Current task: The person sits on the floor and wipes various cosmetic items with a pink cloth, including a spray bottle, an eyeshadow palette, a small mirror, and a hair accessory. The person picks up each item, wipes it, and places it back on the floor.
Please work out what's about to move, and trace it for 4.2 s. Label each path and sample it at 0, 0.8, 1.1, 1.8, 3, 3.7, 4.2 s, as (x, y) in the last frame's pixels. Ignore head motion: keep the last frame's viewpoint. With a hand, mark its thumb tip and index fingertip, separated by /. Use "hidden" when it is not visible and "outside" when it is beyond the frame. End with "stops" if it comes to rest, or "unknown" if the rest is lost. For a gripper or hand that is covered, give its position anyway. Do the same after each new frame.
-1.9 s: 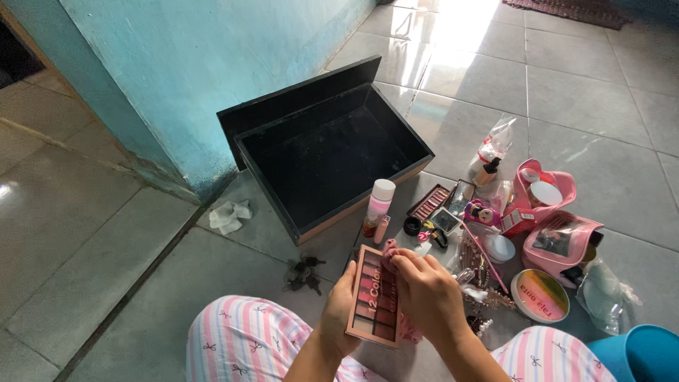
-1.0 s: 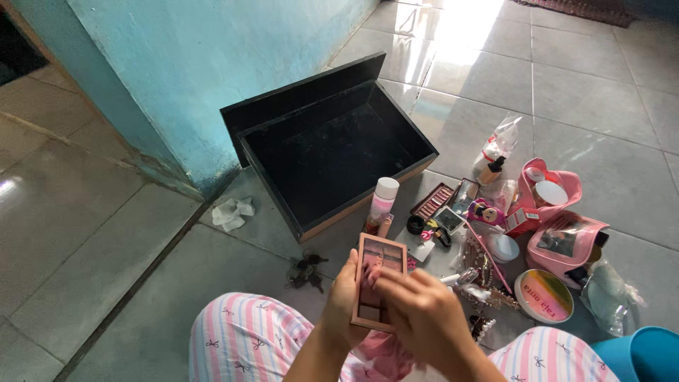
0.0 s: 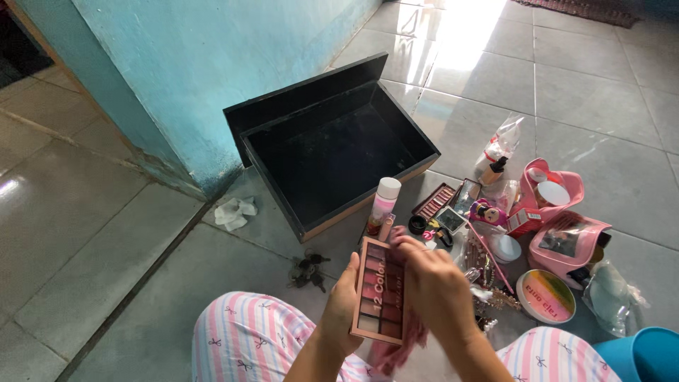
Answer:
large 12 Color eyeshadow palette: (380, 291) (372, 269) (379, 271) (370, 275) (393, 267) (406, 282) (404, 287)
pink cloth: (403, 334) (416, 348) (415, 349) (402, 355) (418, 335) (427, 336) (424, 340)
left hand: (354, 256)/(390, 259) (333, 244)/(379, 239) (341, 252)/(382, 249) (334, 259)/(370, 247) (372, 234)/(370, 236) (410, 290)/(411, 255) (413, 298)/(400, 270)
right hand: (406, 262)/(399, 245) (393, 296)/(405, 290) (368, 298)/(403, 280) (363, 309)/(401, 292) (421, 270)/(406, 259) (421, 286)/(405, 261) (416, 300)/(403, 272)

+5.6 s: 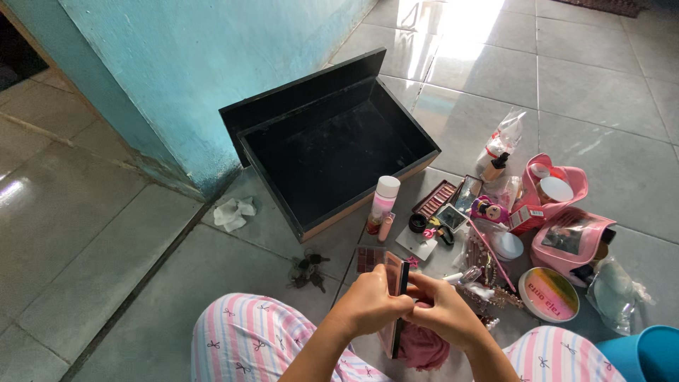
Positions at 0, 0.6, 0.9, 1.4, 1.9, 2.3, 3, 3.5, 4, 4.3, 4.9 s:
large 12 Color eyeshadow palette: (396, 297) (380, 287) (393, 292) (369, 280) (366, 293) (366, 277) (373, 288) (349, 267) (358, 261) (374, 281) (372, 277)
pink cloth: (421, 343) (427, 327) (429, 297) (405, 305) (380, 313) (359, 320) (398, 332) (379, 347) (371, 319) (403, 289) (378, 343)
left hand: (408, 301)/(393, 283) (374, 274)/(374, 264) (369, 264)/(395, 263) (345, 262)/(374, 264) (340, 261)/(377, 261) (323, 253)/(374, 267) (347, 264)/(373, 260) (320, 254)/(341, 248) (341, 253)/(362, 247) (357, 264)/(382, 257) (368, 262)/(377, 249)
right hand: (409, 311)/(393, 278) (434, 270)/(425, 265) (424, 256)/(424, 240) (371, 314)/(353, 298) (374, 284)/(360, 264) (351, 313)/(337, 295) (392, 267)/(385, 250) (381, 313)/(365, 298) (377, 283)/(365, 267) (402, 239)/(394, 222) (398, 274)/(393, 257)

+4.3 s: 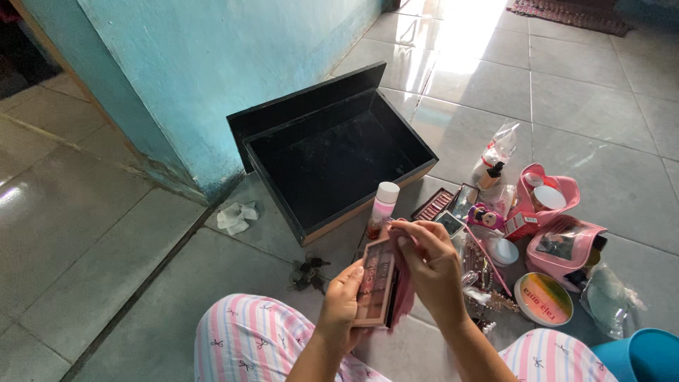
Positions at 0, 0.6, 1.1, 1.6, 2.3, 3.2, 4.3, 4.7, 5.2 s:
large 12 Color eyeshadow palette: (376, 282) (373, 278) (390, 269) (358, 251) (375, 265) (367, 271) (375, 295) (358, 303) (346, 266)
pink cloth: (403, 289) (380, 339) (419, 300) (391, 306) (415, 298) (392, 337) (390, 340) (418, 310) (406, 324)
left hand: (359, 266)/(383, 260) (370, 263)/(378, 251) (358, 258)/(361, 241) (340, 249)/(337, 245) (360, 259)/(371, 255) (344, 254)/(360, 247) (363, 266)/(385, 268) (346, 281)/(354, 287) (332, 268)/(335, 272)
right hand: (402, 241)/(395, 226) (399, 274)/(394, 258) (437, 255)/(433, 249) (412, 289)/(401, 269) (427, 269)/(428, 249) (410, 303)/(399, 285) (407, 293)/(394, 272) (448, 274)/(440, 265) (401, 299)/(405, 295)

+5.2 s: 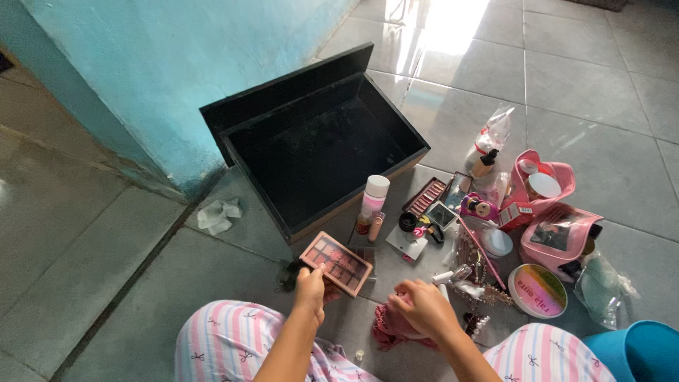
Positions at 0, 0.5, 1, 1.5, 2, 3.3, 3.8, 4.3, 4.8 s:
pink cloth: (399, 323) (401, 318) (401, 318) (401, 318) (401, 318) (401, 318) (401, 318) (406, 321) (413, 299)
small clear eyeshadow palette: (363, 260) (359, 257) (388, 254) (345, 254) stops
small white hand mirror: (441, 215) (441, 215) (441, 215) (441, 215) (441, 215) (446, 219) (428, 235) (341, 265) (351, 275)
left hand: (322, 265)/(325, 269) (316, 274)/(320, 277) (332, 271)/(332, 276) (328, 268)/(340, 276) (322, 272)/(330, 277) (361, 278)/(354, 264) (399, 266)/(391, 248) (328, 256)/(342, 245) (333, 256)/(357, 243)
right hand: (394, 296)/(398, 291) (372, 288)/(371, 255) (380, 269)/(406, 259) (342, 274)/(360, 255) (400, 269)/(407, 246) (455, 230)/(452, 226) (453, 248)/(447, 242) (387, 333)/(373, 314) (414, 276)/(408, 254)

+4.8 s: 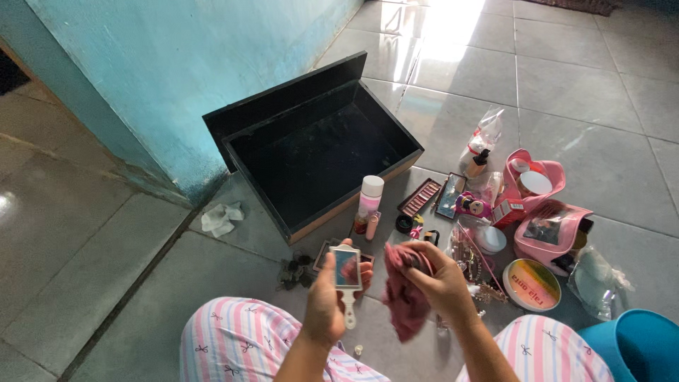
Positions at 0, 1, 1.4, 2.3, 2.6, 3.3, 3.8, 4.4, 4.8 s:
pink cloth: (406, 292) (367, 318) (374, 315) (365, 324) (378, 350) (401, 340) (401, 340) (408, 330) (406, 318)
small white hand mirror: (346, 270) (357, 269) (359, 273) (344, 279) (332, 267) (337, 257) (340, 253) (331, 266) (327, 276)
lip gloss tube with white cap: (441, 303) (441, 303) (441, 303) (441, 303) (441, 303) (440, 294) (426, 296) (406, 280) (399, 273)
left hand: (328, 252)/(351, 239) (340, 260)/(361, 250) (348, 272)/(372, 269) (325, 270)/(350, 268) (319, 257)/(329, 254) (329, 254)/(326, 248) (361, 280)/(357, 248) (349, 292)/(349, 259) (383, 260)/(387, 254)
right hand: (407, 270)/(400, 249) (357, 296)/(358, 277) (371, 286)/(369, 265) (360, 304)/(357, 289) (364, 328)/(357, 315) (420, 311)/(422, 299) (420, 313)/(422, 310) (411, 298)/(402, 294) (416, 293)/(400, 281)

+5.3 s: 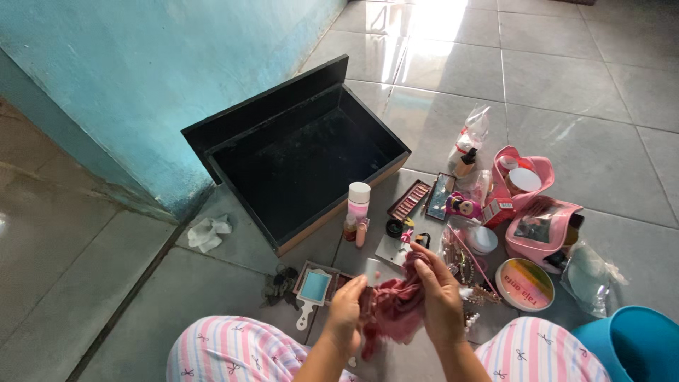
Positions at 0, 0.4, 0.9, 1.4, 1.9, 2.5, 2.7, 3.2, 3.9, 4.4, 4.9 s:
pink cloth: (395, 306) (374, 314) (372, 293) (360, 280) (369, 277) (379, 295) (385, 352) (371, 326) (393, 326) (384, 321) (379, 303)
lip gloss tube with white cap: (369, 299) (367, 266) hidden hidden hidden (373, 289) (365, 282) (346, 265) (345, 245) (337, 236) (341, 236)
left hand: (361, 278)/(376, 279) (350, 265)/(378, 269) (351, 275)/(377, 277) (334, 268)/(373, 265) (345, 269)/(359, 257) (354, 268)/(371, 265) (358, 264)/(367, 268) (333, 249)/(339, 252) (341, 238)/(336, 235) (344, 236)/(336, 231) (347, 238)/(339, 236)
right hand: (420, 266)/(410, 249) (378, 288)/(374, 261) (374, 288)/(368, 267) (362, 293)/(353, 272) (377, 282)/(369, 261) (388, 280)/(367, 287) (385, 276)/(367, 301) (368, 295)/(365, 264) (409, 272)/(400, 274) (389, 337)/(384, 291) (391, 299)/(385, 289)

